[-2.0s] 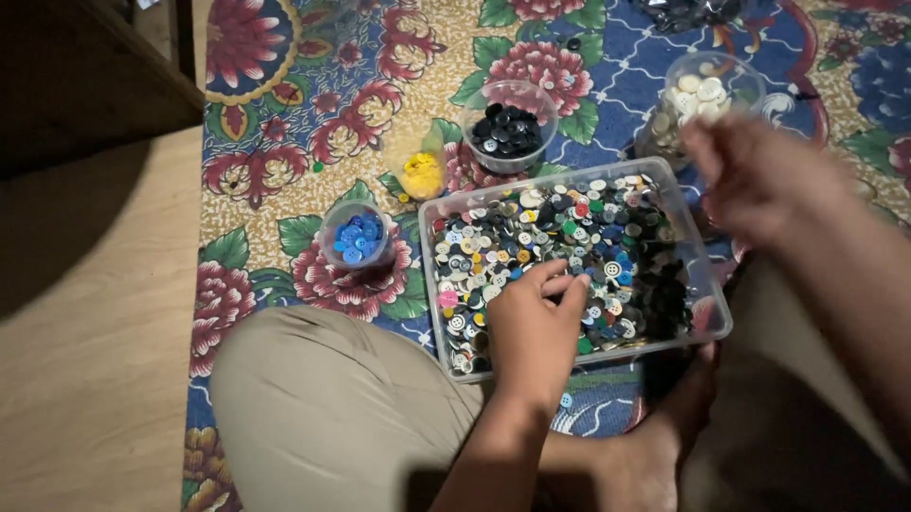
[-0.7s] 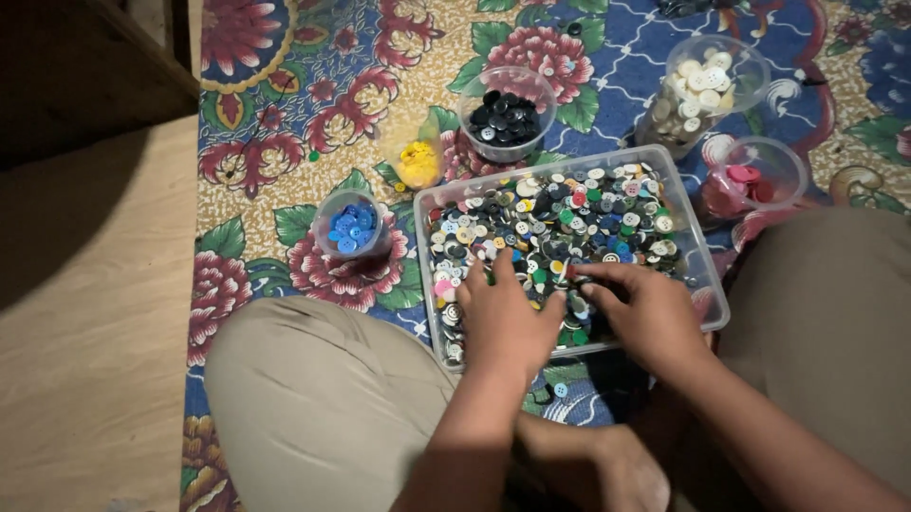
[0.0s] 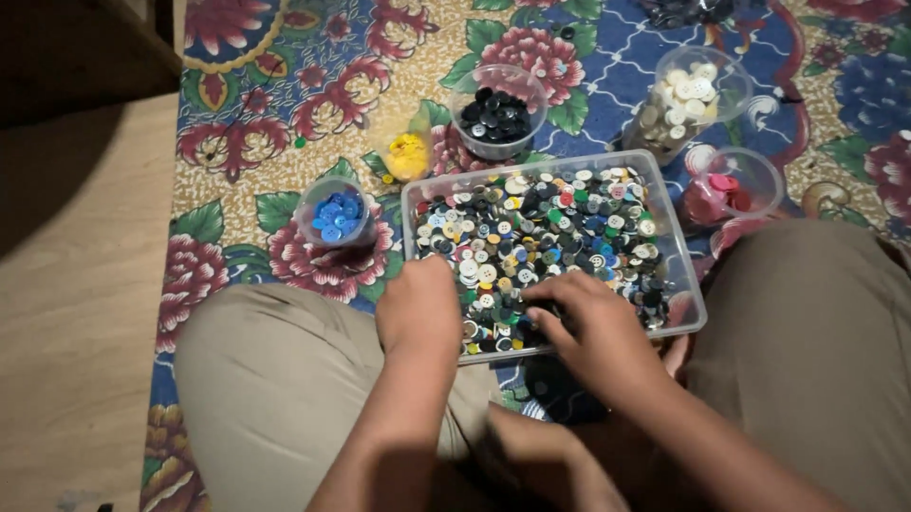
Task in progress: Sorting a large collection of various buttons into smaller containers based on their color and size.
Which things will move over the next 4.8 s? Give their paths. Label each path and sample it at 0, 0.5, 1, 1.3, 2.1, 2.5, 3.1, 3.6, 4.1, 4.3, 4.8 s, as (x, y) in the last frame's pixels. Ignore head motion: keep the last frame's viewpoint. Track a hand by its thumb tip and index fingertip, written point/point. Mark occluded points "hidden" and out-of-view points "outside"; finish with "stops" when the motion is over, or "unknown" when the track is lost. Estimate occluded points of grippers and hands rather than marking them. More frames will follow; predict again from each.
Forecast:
white round button: hidden hidden hidden (536, 275) (549, 268) (546, 268) (540, 270) (557, 246) hidden hidden hidden
left hand: (421, 299)/(435, 294) (419, 287)/(429, 279) (463, 302)/(466, 294) (500, 314)/(496, 305) (525, 294)/(529, 288) (522, 295)/(527, 296) (511, 306)/(506, 306) (510, 302)/(503, 280) (512, 309)/(513, 299) (509, 300)/(509, 298) (509, 302)/(511, 278)
right hand: (536, 317)/(527, 300) (480, 292)/(467, 287) (539, 297)/(535, 284) (544, 284)/(531, 268) (541, 280)/(542, 251) (606, 254)/(599, 234) (557, 289)/(546, 267) (572, 249)/(557, 250) (765, 86)/(738, 95) (641, 197)/(633, 194) (583, 269)/(558, 245)

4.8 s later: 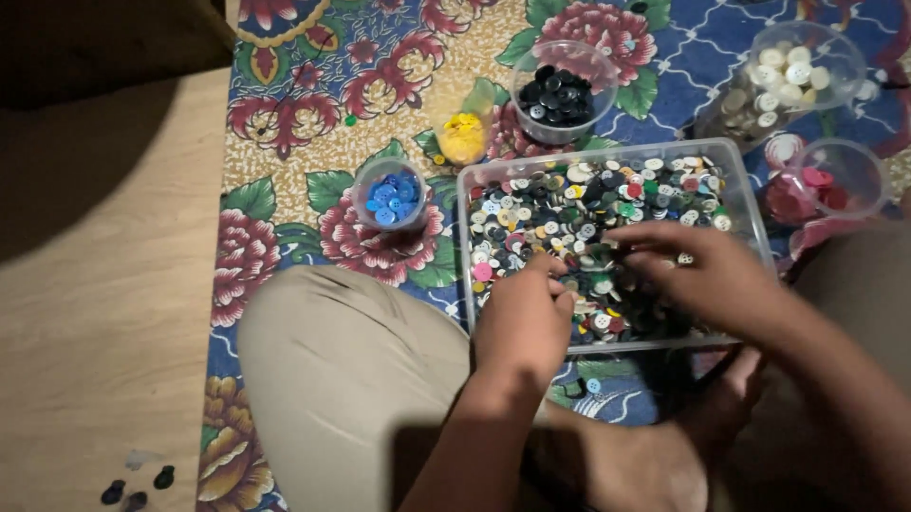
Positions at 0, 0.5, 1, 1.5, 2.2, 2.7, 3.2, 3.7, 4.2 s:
small cream button: hidden hidden hidden hidden hidden hidden (584, 303) (598, 296) (597, 268)
left hand: (560, 301)/(561, 274) (563, 338)/(595, 288) (538, 317)/(536, 326) (531, 289)/(530, 272) (570, 297)/(573, 306) (564, 302)/(565, 308) (565, 307)/(588, 296) (581, 301)/(589, 293) (578, 299)/(578, 279)
right hand: (642, 267)/(613, 239) (681, 304)/(618, 263) (654, 341)/(601, 336) (675, 282)/(647, 271) (634, 326)/(624, 312) (632, 326)/(626, 308) (638, 299)/(641, 293) (605, 302)/(579, 291) (604, 277)/(602, 251)

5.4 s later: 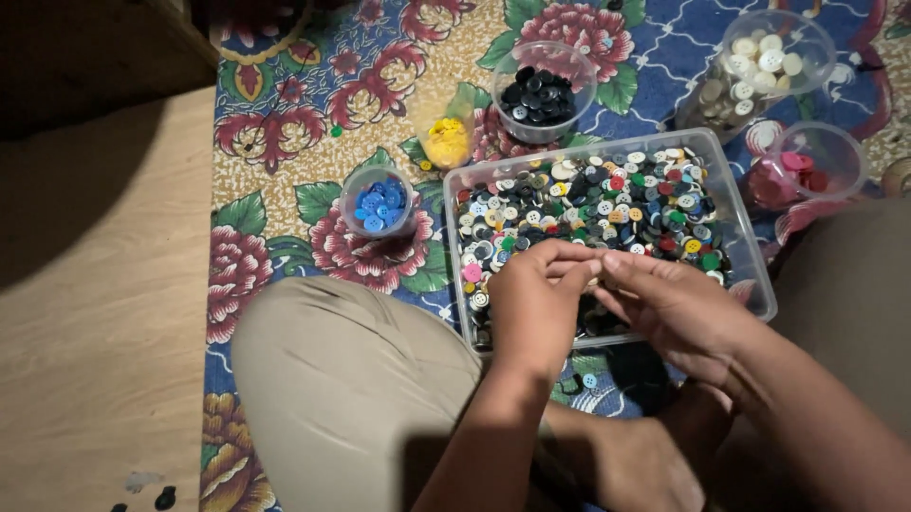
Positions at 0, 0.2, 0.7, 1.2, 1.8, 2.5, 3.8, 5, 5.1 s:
left hand: (589, 269)/(596, 260) (601, 260)/(606, 246) (588, 270)/(574, 241) (558, 283)/(545, 255) (548, 301)/(541, 268) (540, 295)/(533, 262) (556, 293)/(571, 254) (625, 270)/(628, 265) (642, 269)/(628, 265)
right hand: (616, 267)/(588, 262) (628, 270)/(604, 252) (825, 83)/(793, 93) (677, 231)/(658, 194) (645, 228)/(641, 203) (644, 178)/(649, 148) (657, 236)/(663, 232) (685, 245)/(671, 236) (693, 236)/(676, 227)

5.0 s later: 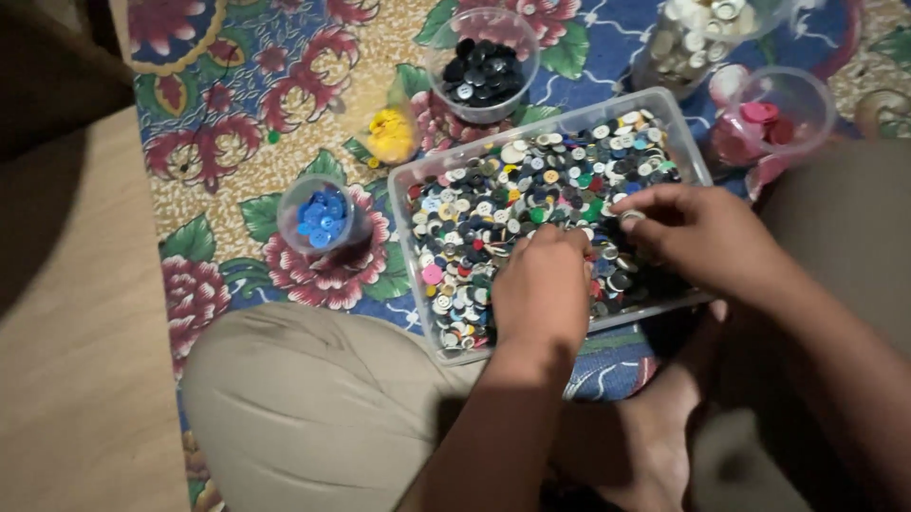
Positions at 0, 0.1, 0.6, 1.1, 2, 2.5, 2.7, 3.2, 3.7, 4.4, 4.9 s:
white rimmed button: (632, 218) (638, 211) (632, 211) (631, 215) (586, 251) hidden hidden hidden hidden hidden hidden
left hand: (576, 266)/(580, 259) (592, 263)/(579, 259) (576, 234)/(581, 226) (577, 241)/(578, 234) (543, 272)/(554, 255) (513, 311)/(520, 269) (509, 309)/(514, 277) (524, 328)/(537, 316) (546, 289)/(559, 266) (473, 285)/(465, 252) (483, 284)/(485, 245)
right hand: (636, 230)/(622, 220) (643, 219)/(626, 210) (635, 218)/(626, 213) (636, 224)/(624, 215) (600, 265)/(589, 252) (727, 19)/(724, 21) (678, 157)/(674, 201) (628, 277)/(625, 266) (756, 19)/(746, 34) (512, 279)/(485, 253) (512, 218)/(496, 189)

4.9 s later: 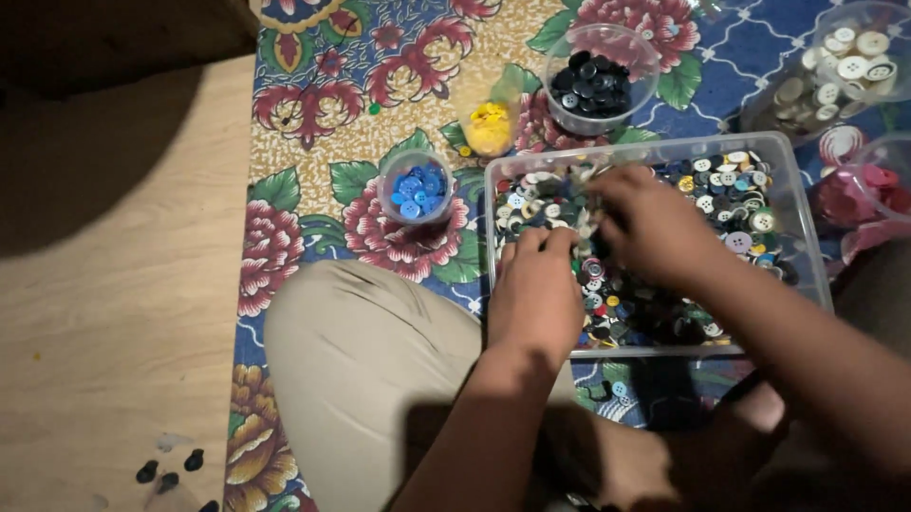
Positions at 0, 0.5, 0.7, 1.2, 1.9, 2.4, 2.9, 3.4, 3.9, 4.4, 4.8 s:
large cream button: hidden hidden hidden hidden (660, 202) (730, 229) (704, 267) (674, 276) (687, 257) (872, 56) hidden
left hand: (567, 281)/(574, 244) (550, 287)/(548, 227) (563, 303)/(566, 239) (559, 301)/(566, 243) (567, 300)/(564, 248) (681, 281)/(675, 273) (639, 270)/(634, 259) (652, 265)/(647, 252) (665, 264)/(675, 249) (654, 290)/(656, 253) (600, 287)/(605, 256)
right hand: (601, 224)/(588, 193) (692, 222)/(687, 194) (678, 215)/(688, 163) (702, 206)/(684, 182) (660, 209)/(669, 206) (736, 242)/(733, 236) (711, 283)/(698, 261) (685, 290)/(674, 282) (700, 276)/(676, 270) outside/(902, 52) (629, 257)/(629, 226)

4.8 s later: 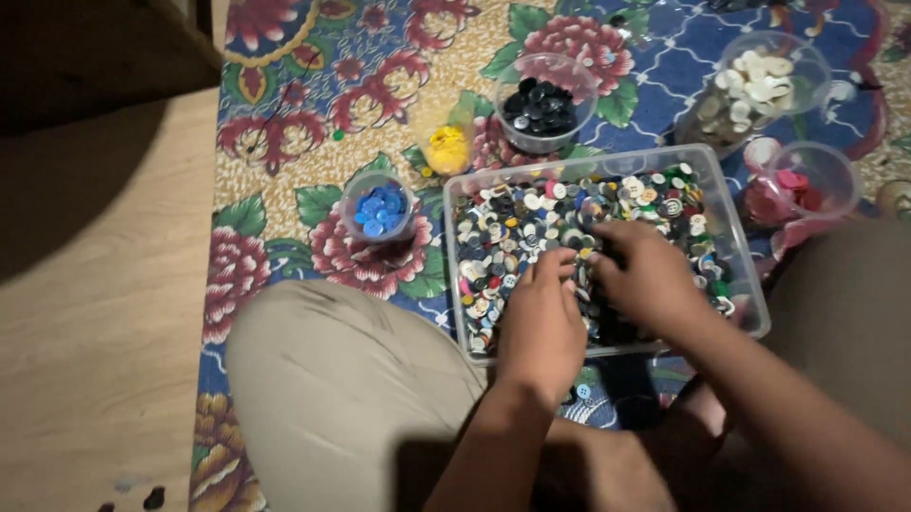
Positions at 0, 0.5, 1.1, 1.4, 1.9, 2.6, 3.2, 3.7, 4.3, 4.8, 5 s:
ivory round button: hidden hidden hidden hidden hidden (541, 212) (617, 226) (652, 247) (624, 252) (648, 258) (641, 261)
white four-hole button: hidden hidden hidden hidden hidden hidden hidden hidden (598, 253) (623, 260) (619, 268)
left hand: (565, 284)/(569, 257) (577, 322)/(584, 328) (579, 309)/(579, 274) (547, 264)/(545, 230) (517, 274)/(523, 241) (530, 298)/(532, 264) (535, 235)/(533, 213) (515, 234)/(524, 234) (593, 255)/(588, 244) (606, 259)/(597, 251) (609, 269)/(601, 259)
right hand: (592, 260)/(591, 231) (665, 325)/(625, 330) (638, 204)/(646, 189) (622, 194)/(630, 192) (589, 265)/(594, 258) (548, 220)/(550, 206) (620, 233)/(625, 235) (656, 253)/(656, 256) (634, 263)/(617, 250) (659, 267)/(640, 253) (653, 270)/(638, 258)

